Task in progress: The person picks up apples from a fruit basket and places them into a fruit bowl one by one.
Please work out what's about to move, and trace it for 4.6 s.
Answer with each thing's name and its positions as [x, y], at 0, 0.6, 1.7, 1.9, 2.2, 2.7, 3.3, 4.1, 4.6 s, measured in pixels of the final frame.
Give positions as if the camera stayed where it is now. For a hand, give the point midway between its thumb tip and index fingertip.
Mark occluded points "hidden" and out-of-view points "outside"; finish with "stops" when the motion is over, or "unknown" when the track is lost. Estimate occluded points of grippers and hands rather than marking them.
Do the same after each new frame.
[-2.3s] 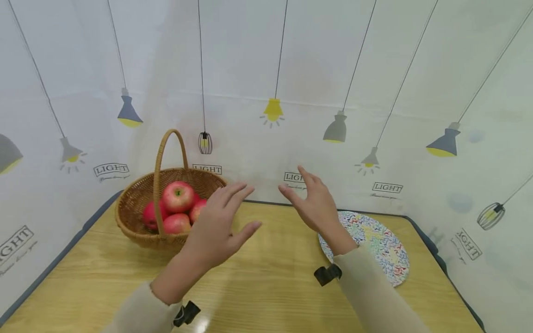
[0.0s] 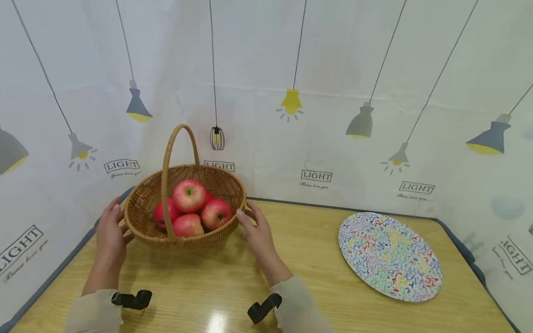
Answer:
wicker basket with handle: [185, 205] [185, 205] [205, 208] [211, 207] [219, 207] [230, 208] [245, 211] [263, 211] [265, 209]
red apple: [189, 196] [189, 196] [208, 198] [214, 197] [223, 197] [233, 197] [248, 201] [266, 201] [268, 201]
red apple: [217, 215] [217, 215] [235, 217] [240, 216] [247, 216] [257, 217] [272, 222] [291, 224] [293, 223]
red apple: [188, 227] [188, 228] [207, 229] [213, 229] [221, 228] [231, 229] [246, 233] [262, 233] [264, 233]
left hand: [125, 198] [137, 201] [159, 204] [164, 203] [172, 204] [184, 204] [200, 204] [216, 200] [216, 196]
right hand: [245, 203] [243, 205] [261, 207] [265, 206] [271, 203] [282, 204] [298, 209] [313, 212] [316, 213]

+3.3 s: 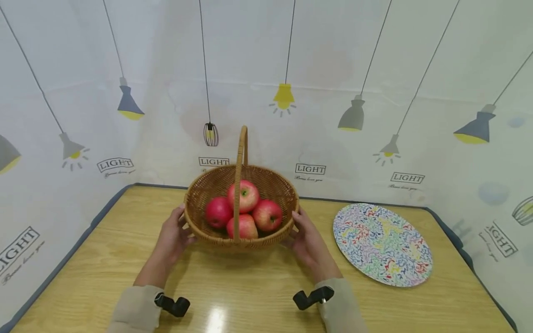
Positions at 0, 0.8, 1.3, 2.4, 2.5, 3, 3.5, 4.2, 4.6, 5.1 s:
wicker basket with handle: [242, 206] [258, 205] stops
red apple: [244, 196] [262, 196] [264, 195] [263, 196] [263, 196] [263, 196] [263, 196] [261, 196] [261, 195] [268, 190]
red apple: [267, 216] [285, 217] stops
red apple: [242, 228] [258, 227] stops
left hand: [196, 200] [212, 197] [212, 193] stops
right hand: [293, 202] [308, 206] [311, 206] [315, 198] [306, 198] [281, 190] [268, 191] [259, 192] [256, 191] [263, 186]

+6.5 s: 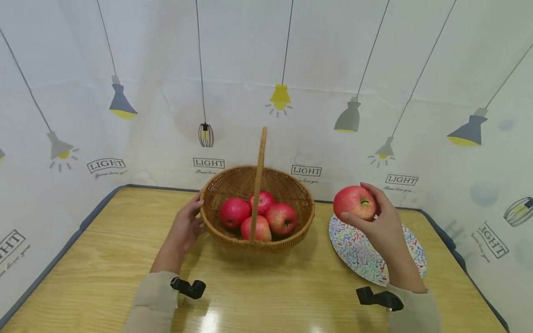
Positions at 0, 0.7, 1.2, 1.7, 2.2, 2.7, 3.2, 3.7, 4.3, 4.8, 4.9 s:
red apple: [354, 205] [360, 210] [358, 218] [356, 222] stops
right hand: [347, 195] [350, 201] [348, 208] [347, 212] [343, 214] [342, 214] [344, 213] [341, 205] [324, 202] [291, 189] [288, 191]

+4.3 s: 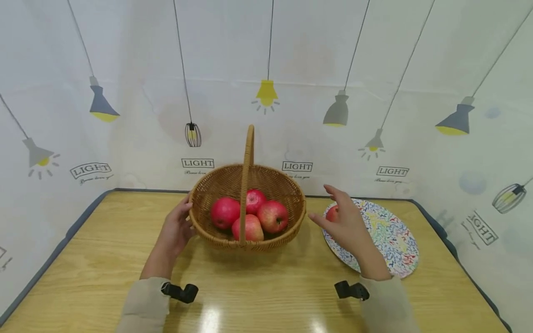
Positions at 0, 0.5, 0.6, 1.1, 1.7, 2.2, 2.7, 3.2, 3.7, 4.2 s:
red apple: [273, 216] [273, 216] [273, 216] [273, 216] [269, 216] [269, 213] [269, 206] [280, 203] [306, 204] [321, 207]
right hand: [315, 198] [281, 186] [278, 189] [264, 197] [266, 211] [265, 208] [264, 201] [275, 200] [301, 200] [315, 200]

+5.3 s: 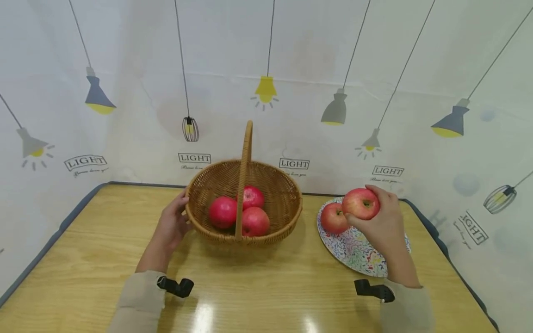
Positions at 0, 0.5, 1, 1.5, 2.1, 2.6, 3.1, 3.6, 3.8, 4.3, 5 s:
red apple: [361, 205] [376, 205] [372, 203] [368, 208] [365, 211] [365, 210] [366, 210] [362, 208] stops
right hand: [353, 198] [369, 196] [366, 196] [362, 202] [360, 205] [360, 204] [362, 205] [361, 204] [361, 204] [364, 204] [365, 189]

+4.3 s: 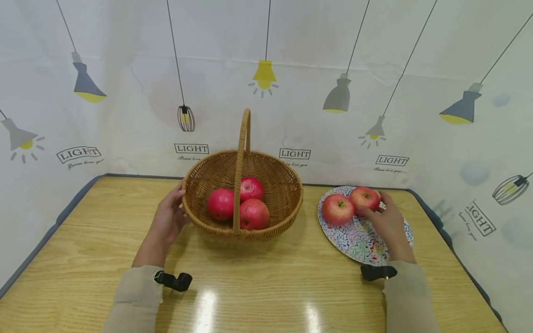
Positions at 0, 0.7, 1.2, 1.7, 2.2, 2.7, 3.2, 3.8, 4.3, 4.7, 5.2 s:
red apple: [253, 215] [253, 215] [253, 215] [253, 215] [253, 215] [253, 215] [251, 213] [253, 210] [260, 205] [272, 199] [301, 192]
right hand: [367, 196] [368, 181] [340, 178] [281, 191] [254, 201] [244, 207] [241, 210] [248, 207] [256, 200] [268, 191] [301, 180]

